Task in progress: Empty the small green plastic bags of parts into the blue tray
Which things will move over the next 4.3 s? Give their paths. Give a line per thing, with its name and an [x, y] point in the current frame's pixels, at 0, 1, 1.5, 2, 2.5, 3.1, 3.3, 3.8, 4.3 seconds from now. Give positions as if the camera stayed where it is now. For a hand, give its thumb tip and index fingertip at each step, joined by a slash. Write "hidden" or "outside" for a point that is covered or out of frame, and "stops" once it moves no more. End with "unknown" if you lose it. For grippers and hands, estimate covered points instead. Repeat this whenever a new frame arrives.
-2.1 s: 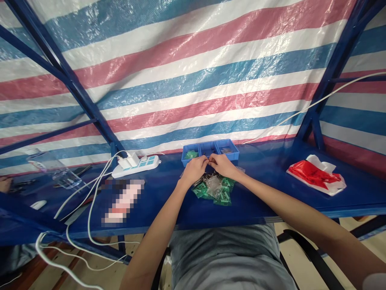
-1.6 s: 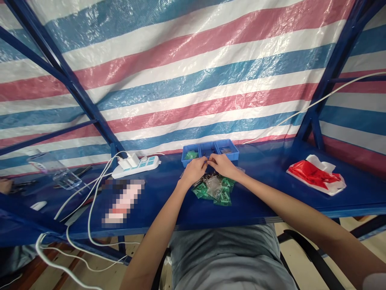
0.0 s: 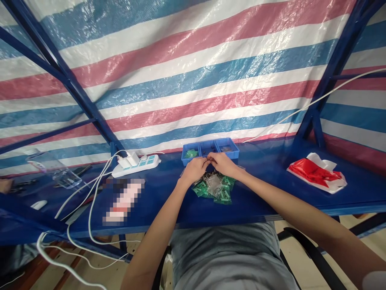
left hand: [209, 162]/[209, 166] [207, 162]/[209, 160] [207, 160]/[208, 160] [207, 159]/[208, 159] [205, 161]/[208, 162] [203, 168]/[208, 164] [202, 169]/[207, 166] [200, 167]/[205, 165] [198, 167]/[204, 165]
right hand: [213, 161]/[208, 162] [210, 159]/[210, 164] [211, 159]/[209, 162] [210, 160]/[209, 163] [209, 163]/[209, 166] [210, 168]/[208, 170] stops

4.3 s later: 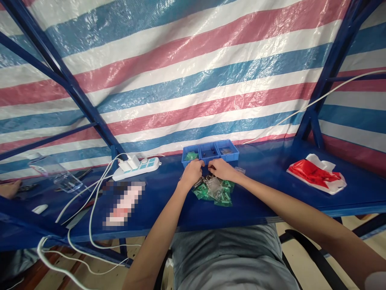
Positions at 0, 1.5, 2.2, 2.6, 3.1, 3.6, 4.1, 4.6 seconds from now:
left hand: [198, 169]/[205, 167] [208, 164]/[209, 165] [206, 164]/[207, 165] [209, 163]/[209, 166] stops
right hand: [211, 169]/[209, 172] [212, 165]/[211, 167] [208, 163]/[212, 167] [211, 160]/[209, 161] [212, 162]/[208, 164] [209, 163]/[213, 167] [208, 162]/[212, 166] [212, 161]/[207, 160]

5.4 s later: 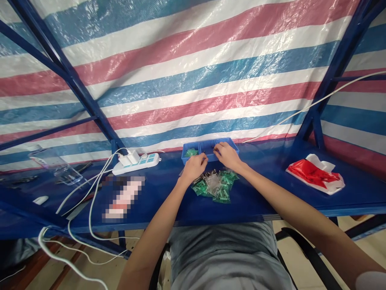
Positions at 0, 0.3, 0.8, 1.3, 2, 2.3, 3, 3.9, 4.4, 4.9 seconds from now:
small dark metal part: hidden hidden hidden [212, 168] [209, 164] [209, 163] [209, 163] [210, 158] stops
left hand: [206, 159]/[207, 161] [206, 161]/[207, 162] [212, 168]/[211, 168] [208, 169]/[211, 172] [206, 164]/[208, 168] [206, 163]/[208, 167] [206, 166]/[208, 166] [208, 163]/[209, 160] [208, 160]/[209, 160] [207, 158]/[208, 162]
right hand: [216, 151]/[214, 152] [217, 150]/[216, 151] [214, 156]/[214, 158] [214, 171]/[213, 171] [210, 167]/[211, 169] [212, 165]/[212, 168] [213, 163]/[211, 167] [210, 161]/[211, 164] [211, 160]/[210, 161] [209, 160]/[209, 160]

